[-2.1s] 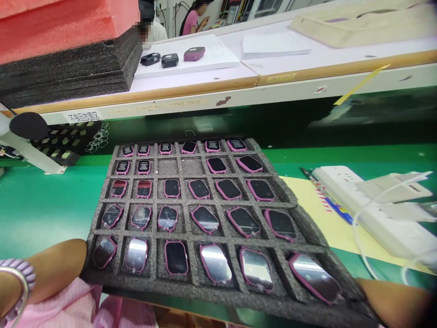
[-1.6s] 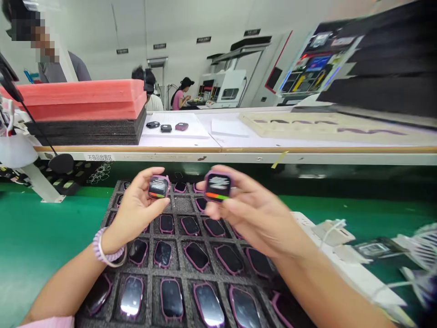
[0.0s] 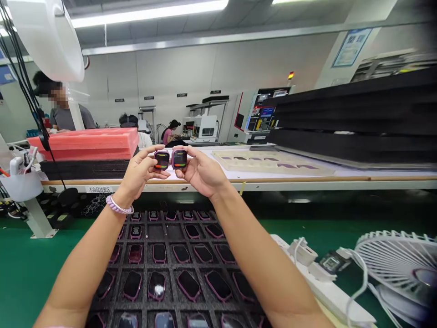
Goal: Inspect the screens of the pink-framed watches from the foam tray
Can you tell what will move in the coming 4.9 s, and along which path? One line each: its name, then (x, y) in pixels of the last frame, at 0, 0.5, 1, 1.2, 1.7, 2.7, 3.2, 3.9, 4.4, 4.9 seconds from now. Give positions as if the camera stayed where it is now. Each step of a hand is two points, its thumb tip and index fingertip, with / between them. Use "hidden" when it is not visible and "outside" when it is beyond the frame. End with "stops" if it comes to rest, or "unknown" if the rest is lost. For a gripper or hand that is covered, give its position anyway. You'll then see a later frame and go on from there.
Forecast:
right hand: (180, 148)/(174, 151) (182, 152)/(176, 149) (178, 167)/(177, 148) (178, 168)/(176, 149) (178, 164)/(175, 150) (179, 161)/(177, 150) unknown

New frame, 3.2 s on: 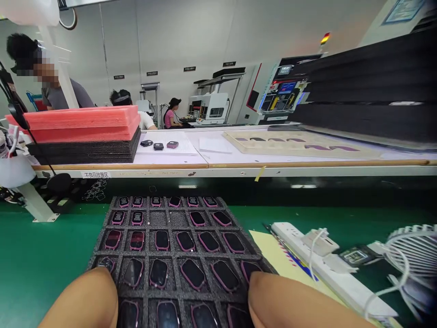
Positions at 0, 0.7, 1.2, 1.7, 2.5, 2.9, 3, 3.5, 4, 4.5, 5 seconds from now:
pink-framed smartwatch: (161, 138) (157, 139) (164, 142) (164, 145) (165, 143) (159, 144) (159, 144) (161, 143) (163, 141) (164, 195) (159, 211)
pink-framed smartwatch: (189, 137) (185, 137) (185, 140) (186, 142) (186, 141) (186, 143) (185, 143) (183, 144) (185, 140) (203, 192) (186, 211)

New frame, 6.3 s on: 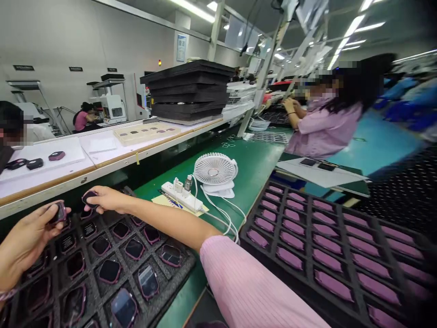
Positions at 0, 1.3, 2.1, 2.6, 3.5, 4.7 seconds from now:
pink-framed smartwatch: (57, 212) (47, 250) (45, 251) (46, 252) (47, 254) (42, 263)
pink-framed smartwatch: (89, 198) (50, 244) (52, 246) (51, 247) (51, 251) (48, 256)
left hand: (66, 203)/(65, 204) (63, 248)/(61, 233) (61, 248)/(59, 234) (61, 249)/(60, 234) (62, 252)/(62, 235) (56, 245)/(57, 246)
right hand: (86, 199)/(86, 199) (69, 241)/(66, 231) (72, 242)/(66, 233) (72, 243)/(66, 234) (71, 245)/(66, 236) (67, 237)/(69, 234)

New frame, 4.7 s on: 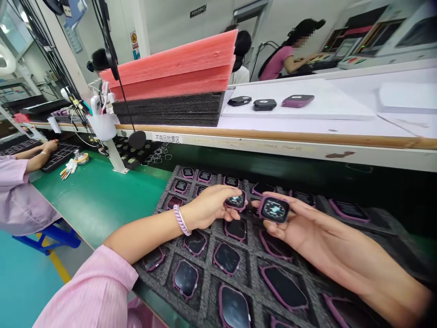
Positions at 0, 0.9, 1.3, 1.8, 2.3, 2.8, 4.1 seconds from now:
pink-framed smartwatch: (236, 200) (245, 199) (252, 200) (251, 201) (254, 200) (258, 203) (257, 205)
pink-framed smartwatch: (274, 210) (279, 209) (285, 209) (284, 209) (285, 208) (289, 211) (289, 212)
left hand: (241, 192)/(242, 194) (248, 205)/(249, 188) (259, 207)/(257, 190) (261, 205)/(257, 192) (260, 212)/(258, 191) (261, 203)/(263, 195) (264, 209)/(262, 195)
right hand: (282, 202)/(261, 194) (276, 214)/(267, 195) (284, 211)/(272, 193) (283, 218)/(272, 194) (283, 220)/(275, 193) (287, 209)/(275, 197) (288, 217)/(277, 198)

